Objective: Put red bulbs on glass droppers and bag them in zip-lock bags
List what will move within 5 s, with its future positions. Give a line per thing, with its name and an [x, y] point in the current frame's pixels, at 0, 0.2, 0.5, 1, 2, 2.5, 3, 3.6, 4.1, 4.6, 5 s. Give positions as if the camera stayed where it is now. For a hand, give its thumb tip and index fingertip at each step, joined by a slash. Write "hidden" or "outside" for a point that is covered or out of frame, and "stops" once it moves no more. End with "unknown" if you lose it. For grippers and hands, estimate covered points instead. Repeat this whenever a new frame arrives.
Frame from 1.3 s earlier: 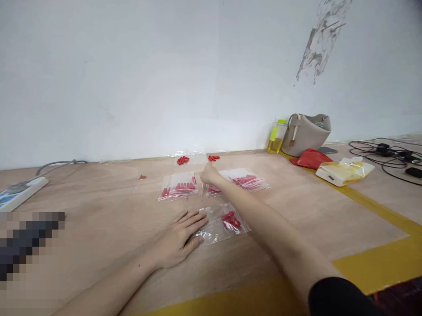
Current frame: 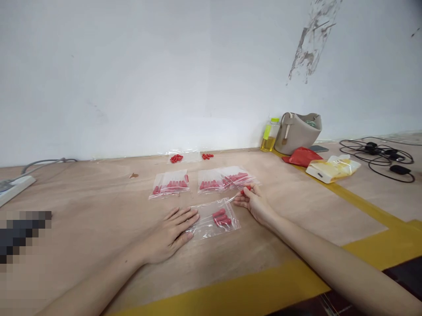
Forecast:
small bunch of glass droppers with red bulbs: [240, 192] [239, 194] [229, 201] [217, 205] [211, 208] [211, 208] [211, 208] [211, 208] [211, 208] hidden hidden
small bunch of glass droppers with red bulbs: hidden hidden hidden hidden hidden hidden [195, 172] [245, 189] [229, 201] [220, 205] hidden
right hand: [242, 188]/[245, 188] [240, 190]/[243, 191] [234, 198]/[235, 198] [224, 203]/[227, 204] [227, 205]/[222, 208] [187, 180]/[188, 178] [190, 175]/[193, 175] [242, 188]/[251, 180] [231, 200]/[232, 201] [224, 205]/[226, 205] [227, 204]/[228, 196]

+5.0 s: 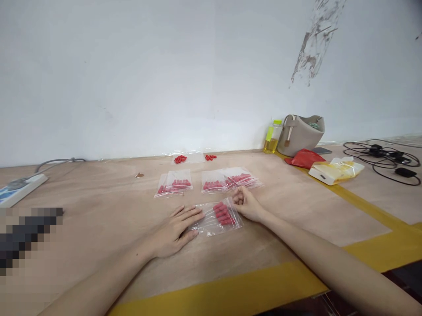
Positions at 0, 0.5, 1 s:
clear zip-lock bag of red-bulb droppers: [217, 217] [213, 219] [195, 193]
stack of filled zip-lock bags: [174, 183] [174, 183] [146, 190]
left hand: [197, 233]/[207, 217] [192, 191]/[195, 182] [164, 196]/[167, 188]
right hand: [230, 204]/[232, 196] [220, 202]/[227, 204] [205, 194]/[208, 193]

